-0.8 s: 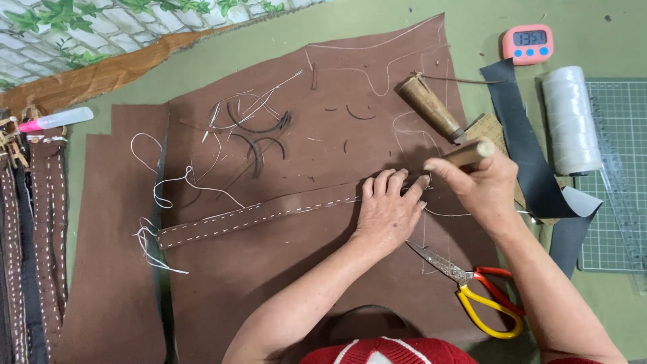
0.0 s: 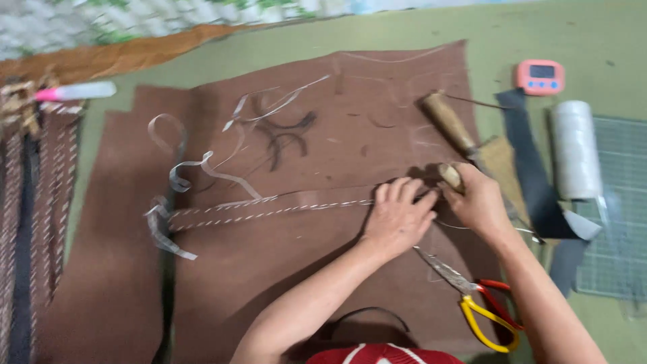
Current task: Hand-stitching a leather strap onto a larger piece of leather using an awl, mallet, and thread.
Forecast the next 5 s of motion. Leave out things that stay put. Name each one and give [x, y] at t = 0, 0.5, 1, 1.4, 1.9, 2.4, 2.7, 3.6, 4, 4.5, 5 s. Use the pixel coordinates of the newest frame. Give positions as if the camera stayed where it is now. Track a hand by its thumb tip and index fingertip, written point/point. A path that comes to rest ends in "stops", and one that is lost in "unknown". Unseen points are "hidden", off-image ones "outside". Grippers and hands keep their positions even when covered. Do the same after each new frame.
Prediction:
awl with pale wooden handle: [451, 179] [447, 162] [452, 169] [459, 157] [465, 165] [457, 154] [456, 155] [317, 185] [316, 185] [320, 177] [306, 229]
brown leather strap with white stitching: [303, 203] [303, 203] [303, 203] [312, 196] [314, 205] stops
left hand: [432, 215]/[435, 192] [427, 204]/[427, 193] [409, 199]/[410, 186] [303, 198]/[294, 180] [293, 204]/[285, 200] [290, 211]/[281, 199] [289, 209]/[287, 202] [273, 194]/[273, 186] [291, 215]/[292, 198] [285, 215]/[288, 205] [283, 214]/[287, 206]
right hand: [446, 187]/[447, 171] [452, 172]/[454, 163] [448, 186]/[451, 176] [457, 171]/[465, 157] [461, 178]/[472, 175] [452, 168]/[458, 162] [452, 172]/[460, 160] [309, 201]/[305, 185] [307, 203]/[304, 186] [308, 191]/[309, 185] [317, 248]/[302, 223]

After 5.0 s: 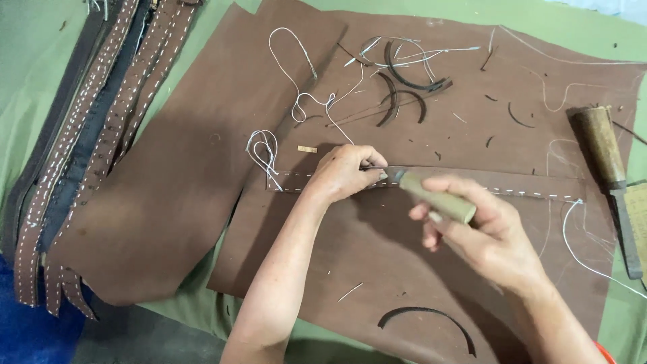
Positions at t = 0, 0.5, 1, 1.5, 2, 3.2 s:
awl with pale wooden handle: [429, 194] [405, 183] [551, 281] [434, 222] [416, 223] [415, 214]
right hand: [434, 220]/[427, 185] [390, 224]/[392, 206] [531, 297]/[533, 286] [439, 245]/[445, 204] [418, 239]/[417, 206] [416, 231]/[409, 203]

